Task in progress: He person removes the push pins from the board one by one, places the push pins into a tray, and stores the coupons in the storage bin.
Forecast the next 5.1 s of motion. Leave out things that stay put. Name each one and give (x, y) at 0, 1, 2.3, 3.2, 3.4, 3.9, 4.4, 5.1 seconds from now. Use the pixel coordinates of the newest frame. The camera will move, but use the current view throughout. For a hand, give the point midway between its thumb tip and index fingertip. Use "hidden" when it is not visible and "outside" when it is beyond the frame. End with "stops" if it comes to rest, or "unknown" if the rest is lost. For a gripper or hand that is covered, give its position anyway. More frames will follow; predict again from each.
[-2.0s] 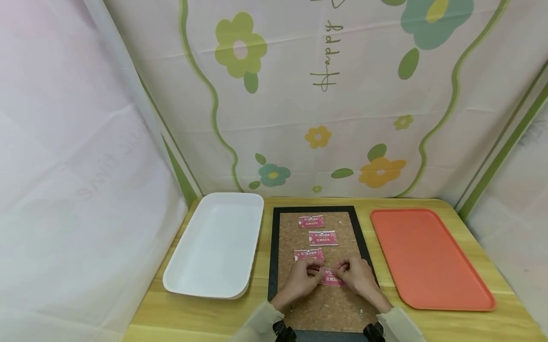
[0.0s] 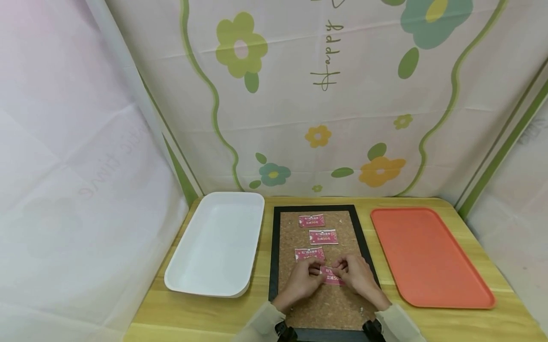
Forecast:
pink coupon: (332, 276) (332, 278) (307, 240) (264, 222) (258, 220) (245, 221) (239, 225) (236, 226)
small metal push pin: (333, 269) (334, 268) (353, 253) (378, 249) (384, 250) (398, 251) (409, 255) (417, 257)
left hand: (328, 273) (326, 275) (294, 239) (252, 224) (246, 222) (233, 223) (227, 228) (225, 228)
right hand: (336, 273) (336, 272) (354, 257) (379, 252) (385, 252) (400, 253) (412, 256) (421, 259)

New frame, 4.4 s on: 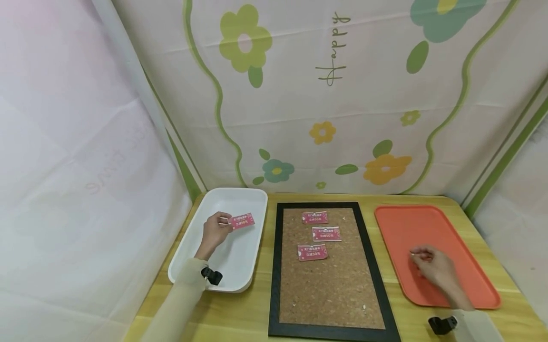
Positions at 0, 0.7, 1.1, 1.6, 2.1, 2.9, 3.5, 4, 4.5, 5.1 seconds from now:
small metal push pin: (413, 255) (421, 257) (423, 257) (423, 257) (424, 257) hidden hidden hidden hidden (424, 259)
left hand: (230, 224) (228, 224) (228, 226) (227, 228) (226, 228) (224, 219) (238, 213) (248, 214) (260, 214) (275, 218)
right hand: (416, 255) (426, 258) (427, 259) (427, 259) (427, 258) (428, 247) (414, 241) (399, 236) (387, 233) (374, 235)

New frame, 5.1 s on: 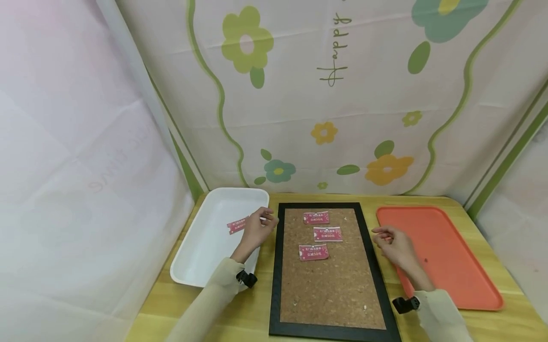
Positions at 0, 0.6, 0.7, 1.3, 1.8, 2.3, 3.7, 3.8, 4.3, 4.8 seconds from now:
left hand: (276, 218) (289, 227) (290, 229) (296, 238) (298, 242) (301, 247) stops
right hand: (375, 235) (363, 236) (362, 237) (346, 241) (336, 242) (326, 242) (317, 249) stops

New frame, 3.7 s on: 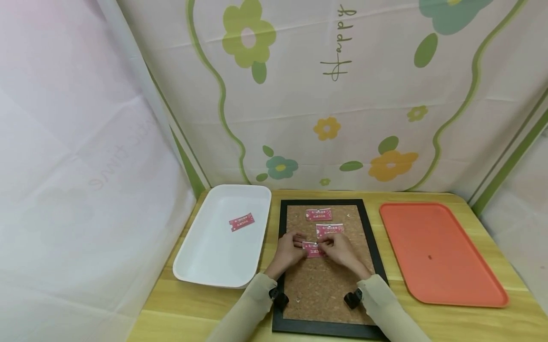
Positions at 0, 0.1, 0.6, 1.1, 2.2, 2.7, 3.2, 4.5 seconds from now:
pink coupon: (314, 250) (315, 250) (313, 250) (313, 250) (311, 251) (314, 251) (315, 247) (295, 225)
small metal push pin: (317, 244) (317, 244) (316, 244) (316, 244) (313, 244) (318, 243) (325, 240) (354, 235)
left hand: (308, 247) (308, 246) (307, 245) (307, 245) (307, 246) (309, 249) (307, 245) (286, 223)
right hand: (320, 247) (319, 246) (318, 246) (318, 246) (314, 248) (318, 244) (326, 242) (355, 237)

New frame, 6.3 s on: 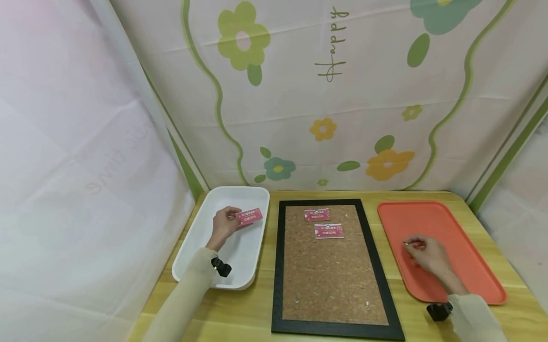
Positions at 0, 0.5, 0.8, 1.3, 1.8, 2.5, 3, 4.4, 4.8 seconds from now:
pink coupon: (249, 217) (246, 223) (245, 225) (244, 224) (243, 224) stops
small metal push pin: (406, 244) (415, 248) (418, 249) (424, 249) (428, 253) hidden hidden hidden hidden
left hand: (239, 218) (235, 224) (235, 226) (233, 227) (233, 227) (232, 228) (231, 224) (264, 211) (281, 213)
right hand: (408, 246) (416, 250) (420, 250) (428, 250) (433, 253) (430, 251) (424, 245) (388, 229) (377, 228)

